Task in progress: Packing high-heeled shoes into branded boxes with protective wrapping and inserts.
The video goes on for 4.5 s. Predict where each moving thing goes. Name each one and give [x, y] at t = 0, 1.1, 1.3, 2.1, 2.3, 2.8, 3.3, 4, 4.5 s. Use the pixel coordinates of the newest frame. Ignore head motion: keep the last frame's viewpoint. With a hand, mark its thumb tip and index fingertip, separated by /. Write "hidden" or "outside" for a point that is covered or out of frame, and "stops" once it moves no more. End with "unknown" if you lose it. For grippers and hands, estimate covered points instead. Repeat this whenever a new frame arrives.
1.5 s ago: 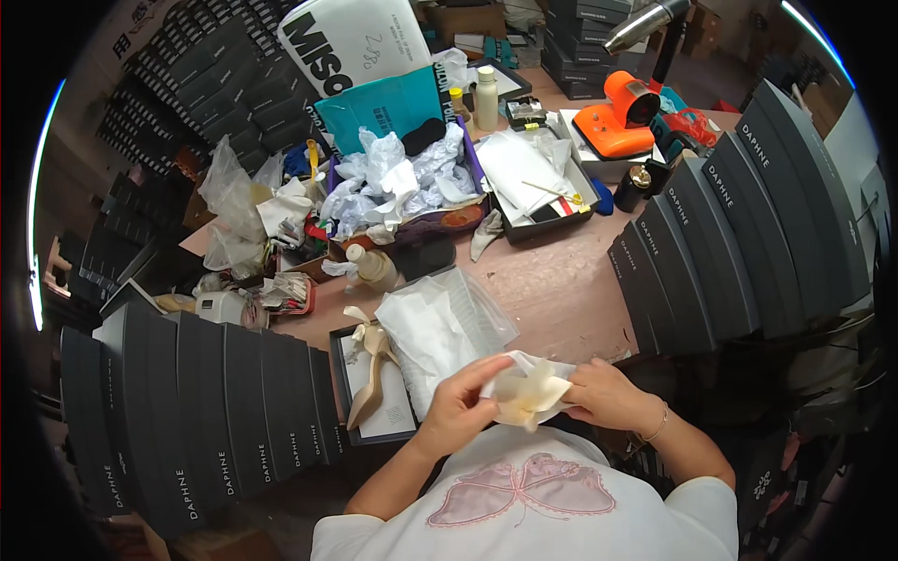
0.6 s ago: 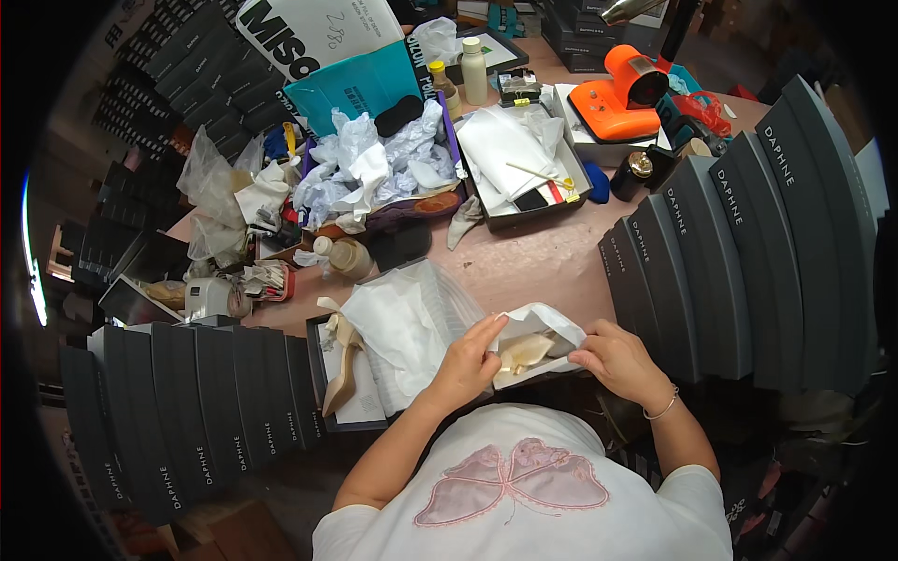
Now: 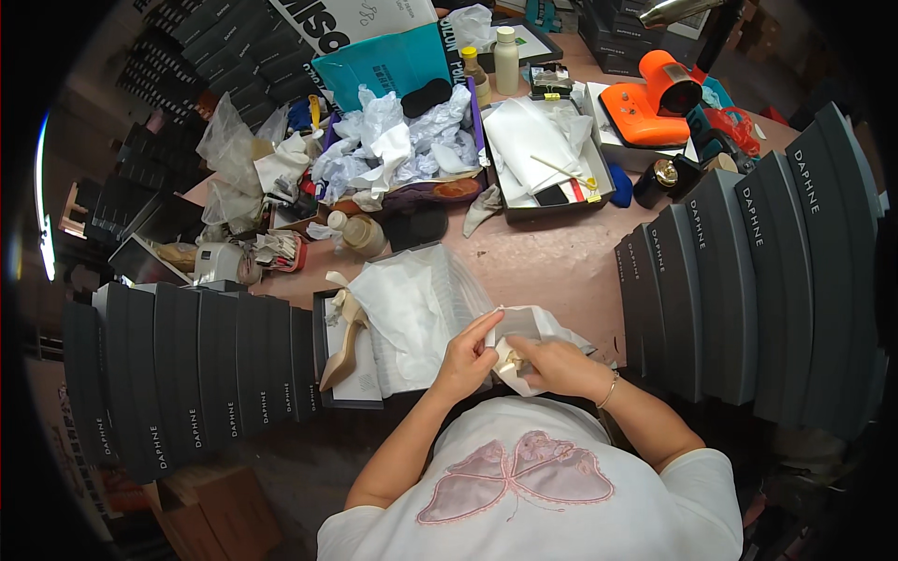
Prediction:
beige high-heeled shoe: [512, 363] [553, 263] stops
beige high-heeled shoe: [344, 341] [344, 341] [344, 341] [358, 348] [328, 364] [355, 385] [442, 332] [389, 400] [424, 392]
white shoe dust bag: [536, 337] [572, 276] stops
white shoe dust bag: [404, 316] [407, 321] [403, 316] [369, 444] [370, 434] [396, 431] [255, 326] [327, 355] [349, 363]
left hand: [490, 350]/[498, 312] [363, 276]/[356, 278] [402, 322]/[405, 317] [316, 465]/[304, 452] [337, 433]/[331, 410] [379, 411]/[396, 377] [291, 333]/[285, 320] [309, 368]/[305, 360] [322, 361]/[319, 353]
right hand: [524, 378]/[512, 339] [514, 333]/[505, 303] [448, 329]/[446, 285] [358, 331]/[361, 327] [341, 348]/[342, 345] [427, 425]/[380, 356] [467, 439]/[446, 365] [406, 438]/[396, 403] [444, 381]/[410, 395]

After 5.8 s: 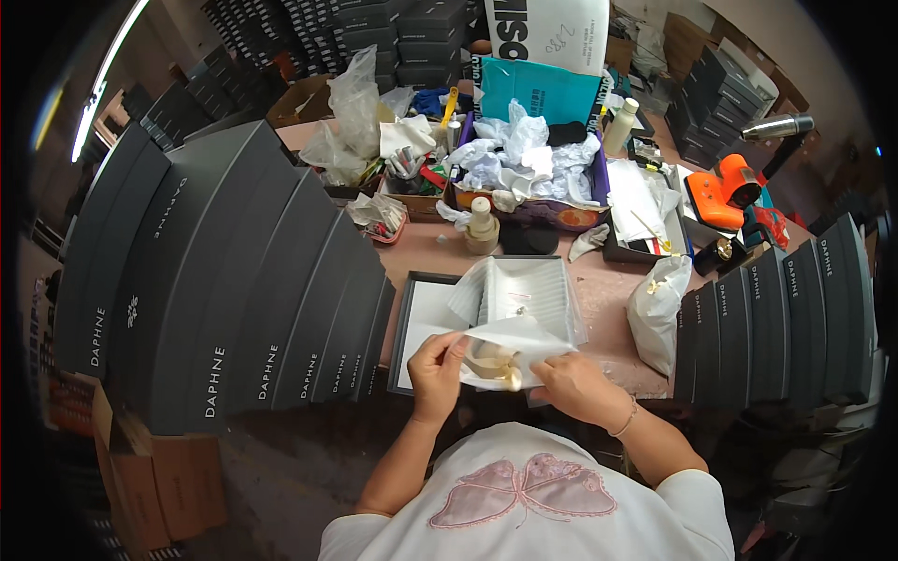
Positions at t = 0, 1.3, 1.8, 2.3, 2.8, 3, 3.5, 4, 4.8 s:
beige high-heeled shoe: [498, 366] [514, 371] [514, 366] [484, 338] [638, 338] [657, 334] [503, 325] [502, 332] [503, 346]
white shoe dust bag: [512, 351] [523, 359] [524, 353] [480, 344] [634, 341] [654, 337] [504, 338] [500, 345] [504, 355]
ribbed white foam sheet: [544, 297] [544, 297] [544, 297] [544, 297] [544, 297] [544, 297] [544, 297] [544, 297] [549, 322]
white tissue paper sheet: [471, 292] [471, 292] [471, 292] [471, 292] [471, 292] [471, 292] [465, 295] [458, 306] [484, 335]
left hand: [464, 338]/[462, 336] [485, 350]/[486, 350] [496, 355]/[493, 352] [410, 378]/[446, 380] [553, 353]/[549, 317] [520, 315]/[523, 305] [491, 321]/[489, 317] [457, 315]/[454, 315] [488, 360]/[481, 327]
right hand: [533, 396]/[537, 380] [552, 393]/[546, 389] [557, 372]/[553, 329] [451, 422]/[437, 406] [632, 346]/[620, 338] [642, 353]/[636, 340] [506, 349]/[520, 321] [513, 375]/[519, 352] [561, 339]/[563, 336]

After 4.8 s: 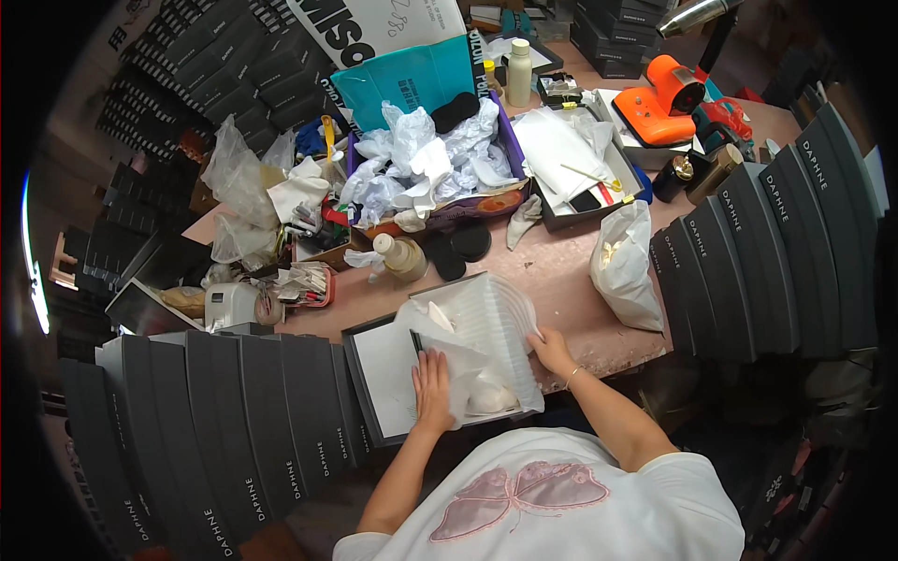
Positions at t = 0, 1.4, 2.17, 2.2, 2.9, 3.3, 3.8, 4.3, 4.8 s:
beige high-heeled shoe: [612, 258] [600, 263] [421, 409] [419, 407] [454, 342] [474, 335] [473, 347] [470, 332] hidden
white shoe dust bag: [624, 269] [596, 265] [430, 418] [425, 414] [453, 338] [469, 330] [471, 344] [463, 327] hidden
dark gray DAPHNE shoebox lid: [386, 379] [386, 379] [386, 379] [386, 379] [386, 379] [386, 379] [386, 379] [381, 386] [346, 396]
ribbed white foam sheet: [505, 330] [508, 383] [508, 383] [508, 383] [508, 383] [508, 383] [511, 326] [448, 379] [426, 399]
left hand: [460, 386]/[440, 358] [561, 340]/[537, 283] [398, 415]/[389, 401] [376, 417]/[371, 404] [466, 348]/[468, 342] [497, 333]/[476, 329] [463, 340]/[459, 331] [440, 404]/[430, 399] [393, 430]/[393, 425]
right hand: [529, 335]/[531, 328] [632, 316]/[638, 305] [463, 399]/[441, 343] [477, 387]/[454, 317] [478, 387]/[472, 352] [544, 419]/[551, 419] [553, 381]/[546, 370] [488, 326]/[487, 287] [465, 372]/[448, 340]

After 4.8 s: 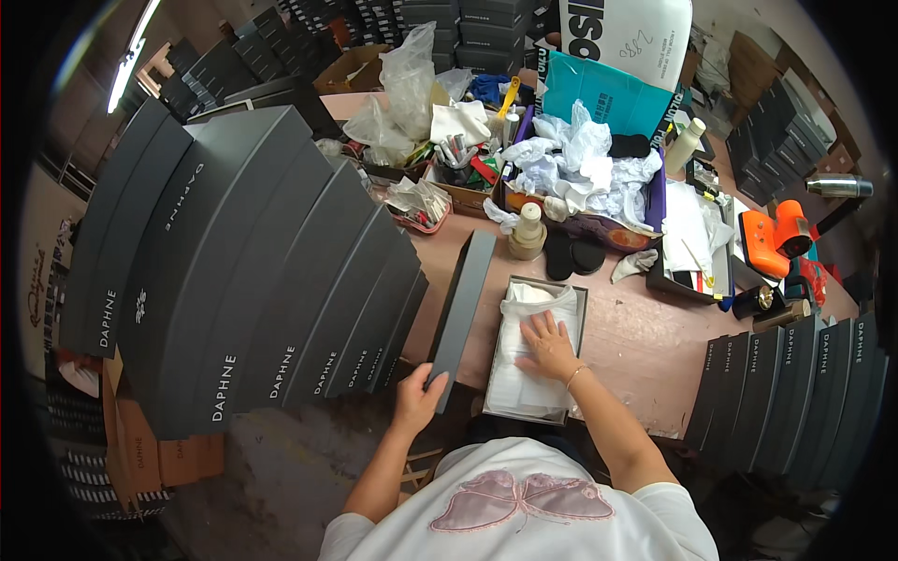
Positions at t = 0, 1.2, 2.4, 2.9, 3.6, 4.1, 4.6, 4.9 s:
dark gray shoebox base: [536, 351] [828, 393] hidden hidden hidden hidden hidden hidden
dark gray shoebox base: hidden hidden [236, 294] [215, 337] [308, 325] [544, 387] [567, 374] [585, 362]
dark gray DAPHNE shoebox lid: [189, 264] [189, 264] [189, 264] [173, 271] [281, 206] [548, 369] [581, 358] [552, 350]
left hand: [443, 375]/[442, 371] [766, 366]/[782, 368] [802, 467]/[826, 404] [158, 398]/[158, 371] [162, 347]/[189, 310] [526, 390]/[516, 378] [535, 359]/[546, 362] [462, 341]/[478, 315]

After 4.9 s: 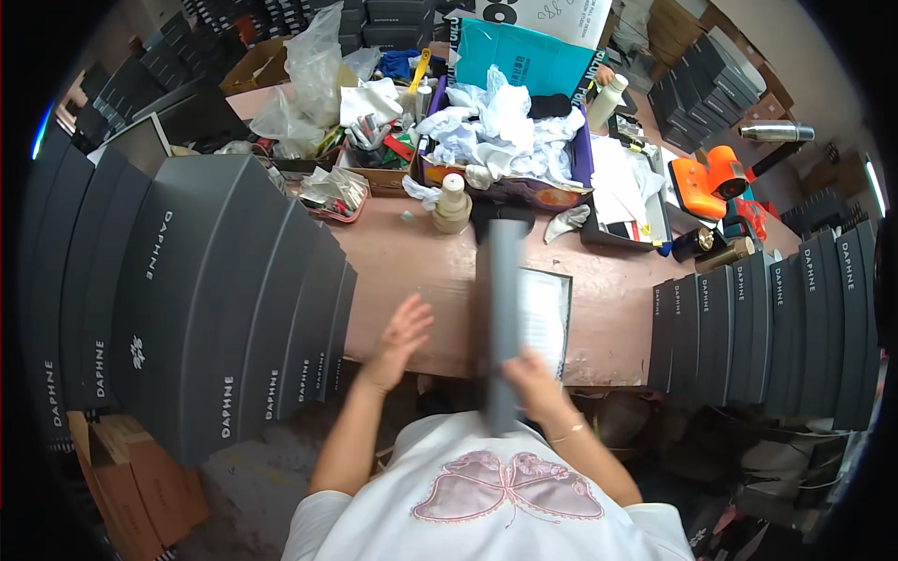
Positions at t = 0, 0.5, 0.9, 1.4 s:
dark gray DAPHNE shoebox lid: [501, 323] [418, 306] stops
ribbed white foam sheet: [540, 320] [526, 336] [440, 328] [442, 331]
left hand: [404, 330]/[415, 299] [513, 409]/[514, 398] [481, 362]/[477, 347] [502, 335]/[512, 310]
right hand: [502, 368]/[498, 356] [544, 350]/[549, 337] [506, 363]/[508, 333] [523, 336]/[523, 314]

